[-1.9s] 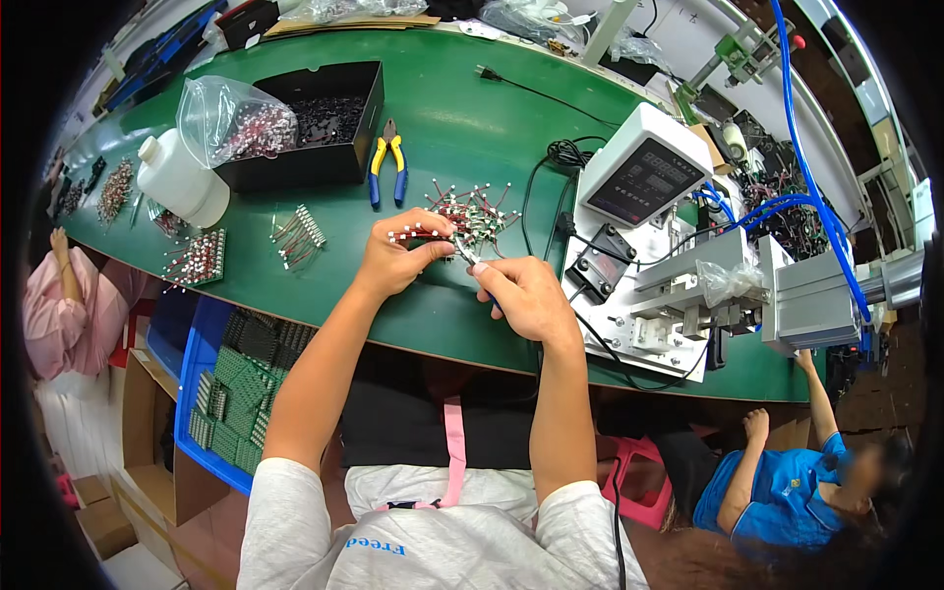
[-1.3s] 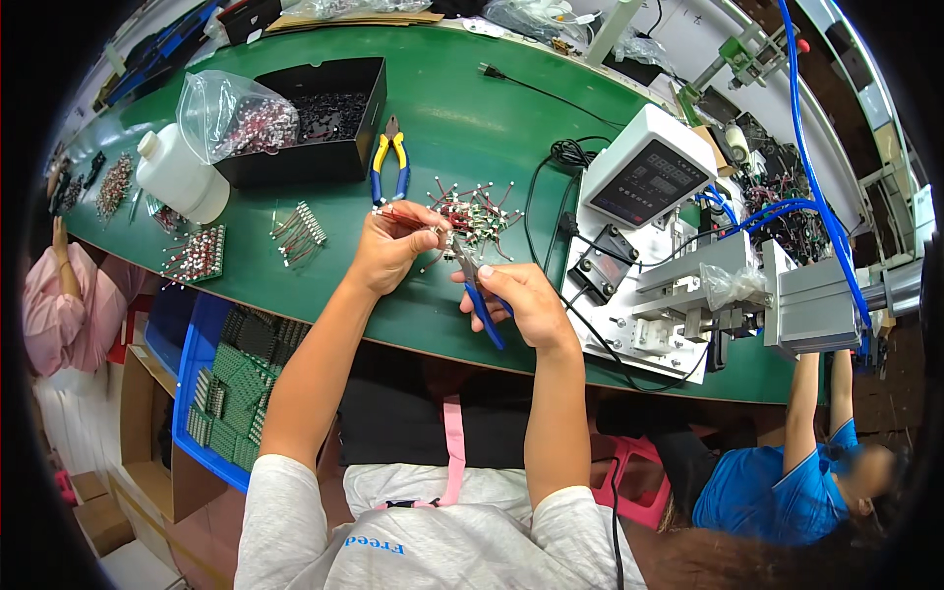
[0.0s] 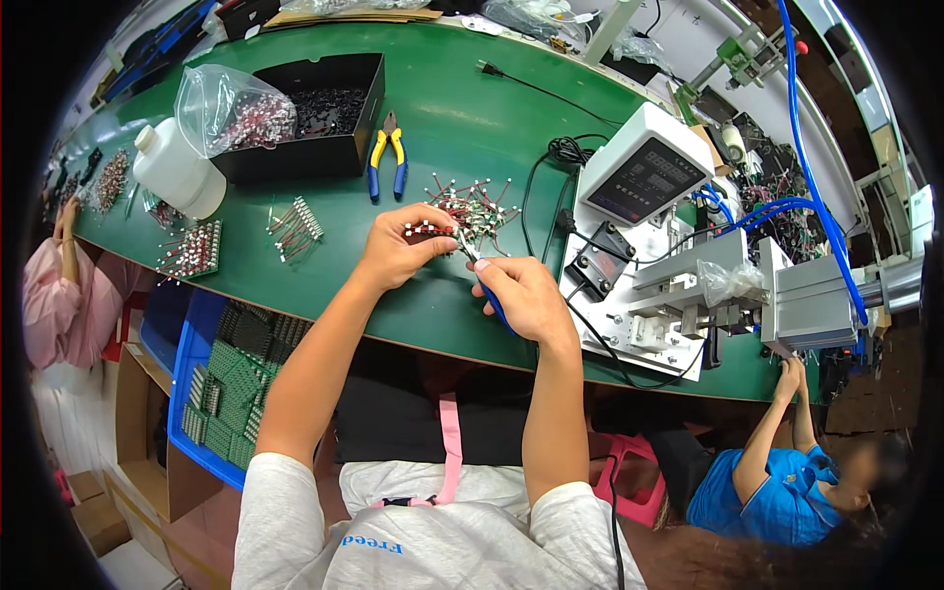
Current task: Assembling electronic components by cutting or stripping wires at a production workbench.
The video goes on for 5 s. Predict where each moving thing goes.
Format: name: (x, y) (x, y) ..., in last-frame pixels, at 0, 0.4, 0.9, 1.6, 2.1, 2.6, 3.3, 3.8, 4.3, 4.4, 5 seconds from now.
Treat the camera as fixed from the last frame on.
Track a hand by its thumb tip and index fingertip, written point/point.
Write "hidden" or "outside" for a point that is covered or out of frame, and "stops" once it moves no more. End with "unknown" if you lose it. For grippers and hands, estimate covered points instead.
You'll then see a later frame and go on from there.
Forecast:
blue-handled pliers: (479, 268) (478, 269) (474, 276) (469, 257) (470, 257) (483, 271) (473, 271) (476, 246) (460, 277) (461, 279) (465, 286)
circuit board strip with red wires: (432, 230) (432, 231) (417, 215) (423, 219) (427, 229) (438, 231) (401, 204) (395, 223) (415, 245) (417, 247) (382, 228)
left hand: (450, 248)/(449, 230) (447, 247)/(446, 232) (433, 227)/(429, 210) (441, 236)/(434, 216) (448, 243)/(445, 226) (448, 248)/(451, 234) (411, 211)/(417, 198) (409, 236)/(410, 219) (428, 260)/(429, 239) (429, 262)/(430, 241) (405, 242)/(399, 223)
right hand: (483, 271)/(476, 282) (482, 273)/(476, 283) (487, 261)/(457, 273) (478, 263)/(474, 273) (478, 269)/(479, 285) (486, 271)/(482, 288) (481, 250)/(454, 264) (489, 257)/(486, 264) (469, 287)/(464, 294) (469, 289)/(464, 297) (477, 273)/(455, 295)

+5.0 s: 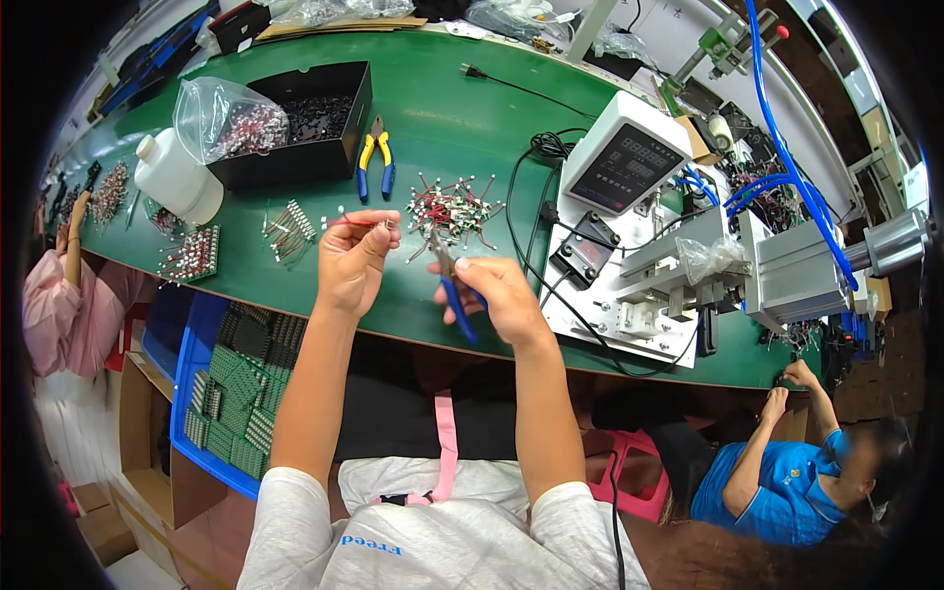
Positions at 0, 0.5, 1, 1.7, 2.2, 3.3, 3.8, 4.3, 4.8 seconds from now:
blue-handled pliers: (450, 277) (443, 256) (436, 272) (439, 293) (469, 234) (436, 281) (434, 294) (430, 295) (448, 290)
circuit board strip with red wires: (369, 224) (384, 231) (401, 251) (387, 251) (366, 229) (400, 259) (392, 253) (399, 254) (419, 250)
left hand: (391, 237)/(385, 219) (404, 249)/(397, 229) (409, 260)/(408, 242) (406, 262)/(397, 244) (381, 241)/(381, 223) (406, 264)/(407, 249) (402, 264)/(396, 251) (397, 257)/(396, 245) (362, 235)/(358, 223)
right hand: (461, 263)/(442, 286) (456, 270)/(460, 285) (446, 284)/(453, 301) (442, 286)/(427, 301) (478, 244)/(478, 257) (447, 291)/(443, 301) (442, 290)/(425, 304) (436, 289)/(419, 301) (454, 285)/(438, 296)

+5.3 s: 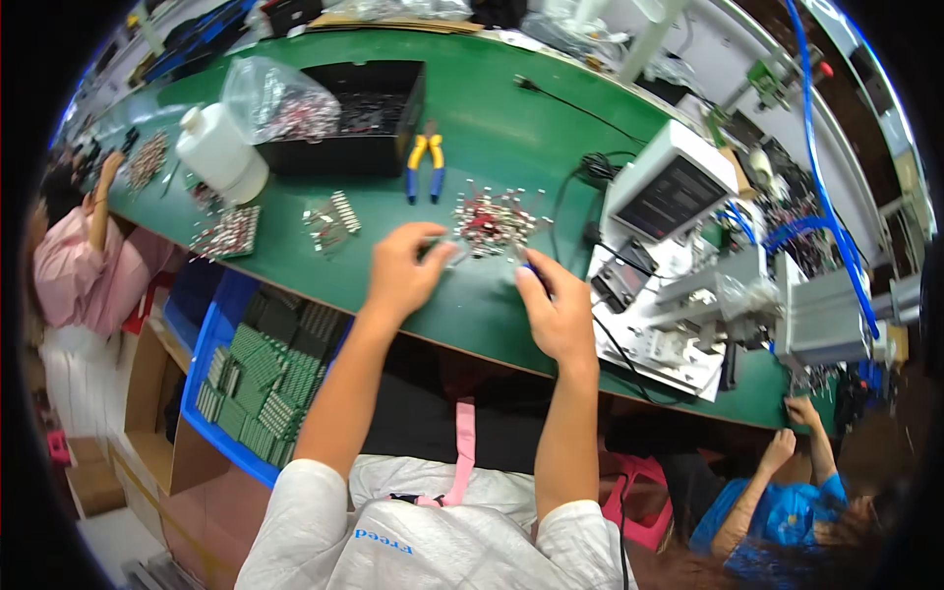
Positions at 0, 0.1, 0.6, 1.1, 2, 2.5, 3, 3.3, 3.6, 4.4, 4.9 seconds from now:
blue-handled pliers: (531, 270) (525, 268) (538, 283) (543, 289) (540, 294) (540, 291) (541, 291) (542, 291) (543, 291) (549, 289) (516, 303)
circuit board strip with red wires: (339, 217) (339, 217) (339, 217) (339, 217) (360, 225) (361, 232) (371, 216) (408, 255) (423, 279) (459, 307) (438, 328)
left hand: (446, 253)/(440, 236) (454, 249)/(450, 223) (204, 574)/(258, 583) (236, 544)/(293, 558) (362, 233)/(366, 208) (370, 221)/(362, 206) (360, 206)/(361, 196) (404, 240)/(416, 217) (417, 266)/(429, 240) (429, 287)/(478, 282) (417, 305)/(463, 305)
right hand: (527, 274)/(527, 260) (528, 282)/(525, 257) (552, 290)/(531, 256) stops

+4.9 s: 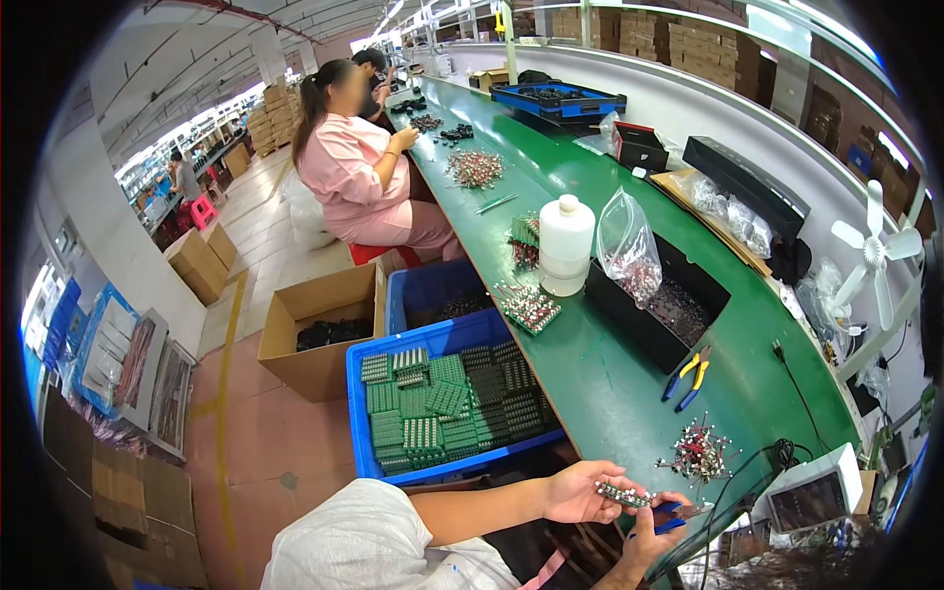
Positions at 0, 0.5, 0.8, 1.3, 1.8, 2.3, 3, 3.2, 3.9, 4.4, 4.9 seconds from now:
blue-handled pliers: (674, 513) (676, 519) (674, 513) (670, 514) (675, 506) (649, 511) (664, 520) (656, 523) (665, 519) (682, 513) (685, 499)
circuit board strip with red wires: (621, 494) (624, 498) (625, 489) (626, 494) (627, 480) (632, 472) (626, 496) (632, 493) (625, 504) (651, 493) (647, 466)
left hand: (618, 469)/(643, 491) (609, 485)/(638, 491) (616, 515)/(639, 486) (622, 510)/(639, 491) (614, 492)/(635, 479) (622, 482)/(637, 466) (607, 507)/(626, 485) (616, 504)/(635, 481) (606, 494)/(624, 497) (623, 503)/(649, 487) (640, 481)/(652, 463)
right hand: (643, 508)/(667, 496) (641, 511)/(666, 502) (642, 506)/(669, 496) (637, 504)/(666, 493) (653, 510)/(672, 488) (635, 523)/(647, 505) (637, 513)/(654, 501) (626, 516)/(645, 506) (640, 512)/(663, 500) (655, 504)/(677, 495) (677, 505)/(686, 487)

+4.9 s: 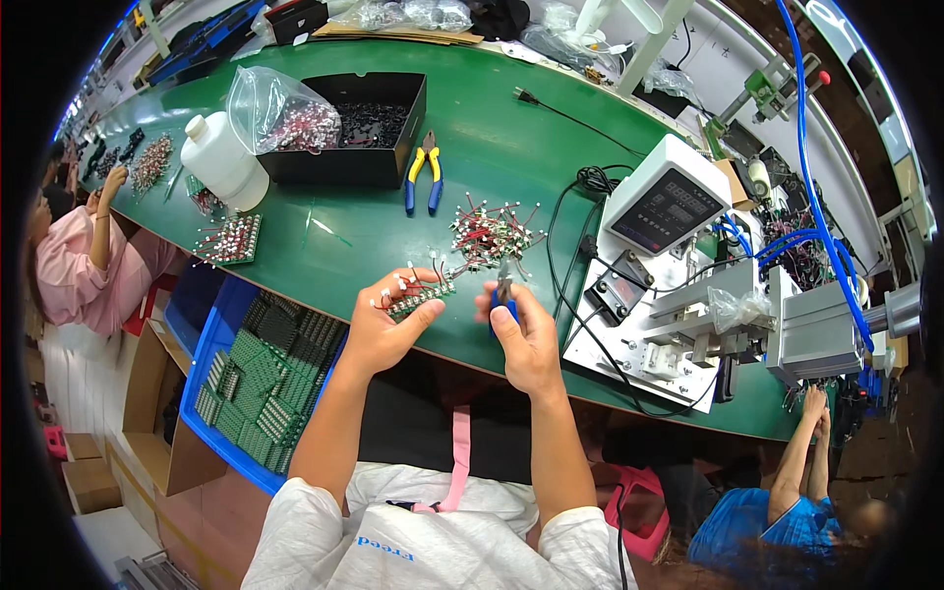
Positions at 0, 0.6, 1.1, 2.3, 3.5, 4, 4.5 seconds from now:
blue-handled pliers: (503, 295) (478, 318) (478, 321) (469, 339) (464, 334) (460, 344) (491, 285)
circuit board strip with red wires: (420, 298) (420, 289) (421, 291) (411, 301) (397, 300) (385, 286) (404, 275)
left hand: (439, 312)/(437, 285) (436, 302)/(436, 280) (434, 304)/(437, 281) (432, 316)/(434, 294) (435, 309)/(430, 298) (417, 305)/(409, 290) (429, 282)/(424, 268)
right hand: (499, 307)/(495, 282) (478, 330)/(471, 327) (477, 329)/(470, 336) (470, 336)/(459, 356) (467, 334)/(457, 348) (467, 328)/(447, 347) (491, 289)/(505, 309)

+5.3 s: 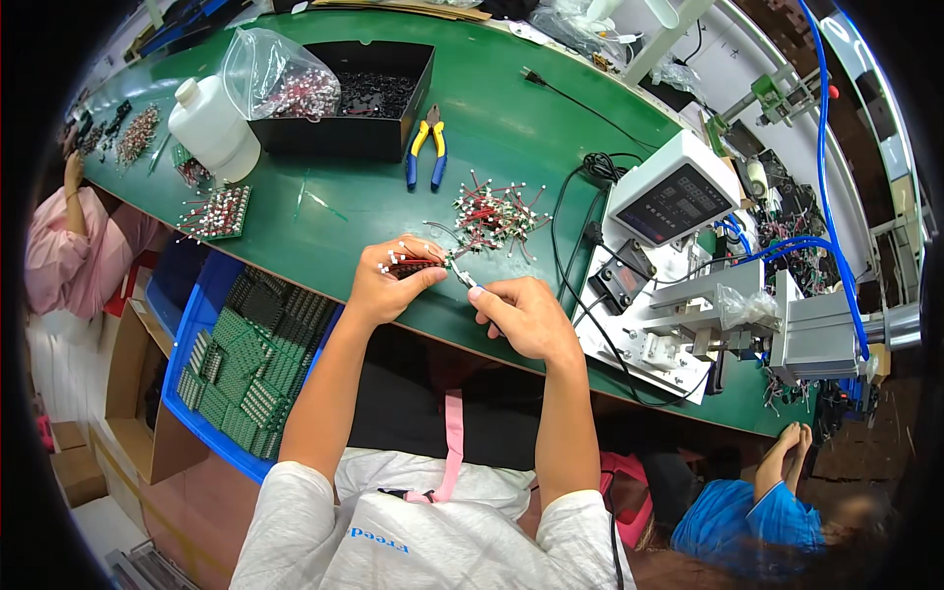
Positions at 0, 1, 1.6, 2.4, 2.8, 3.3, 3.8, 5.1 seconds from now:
blue-handled pliers: (472, 288) (504, 253) (466, 292) (457, 311) (492, 253) (459, 286) stops
circuit board strip with red wires: (416, 263) (400, 253) (412, 265) (398, 263) (388, 251) (407, 260) stops
left hand: (439, 278)/(437, 262) (431, 265)/(424, 246) (438, 279)/(434, 263) (425, 278)/(416, 266) (419, 265)/(411, 249) (429, 273)/(428, 254) stops
right hand: (479, 297)/(491, 323) (506, 265)/(511, 285) (473, 303)/(481, 324) (459, 302)/(450, 327) (493, 263)/(489, 286) (468, 296)/(472, 318) (468, 300)/(475, 322) (468, 298)/(471, 310)

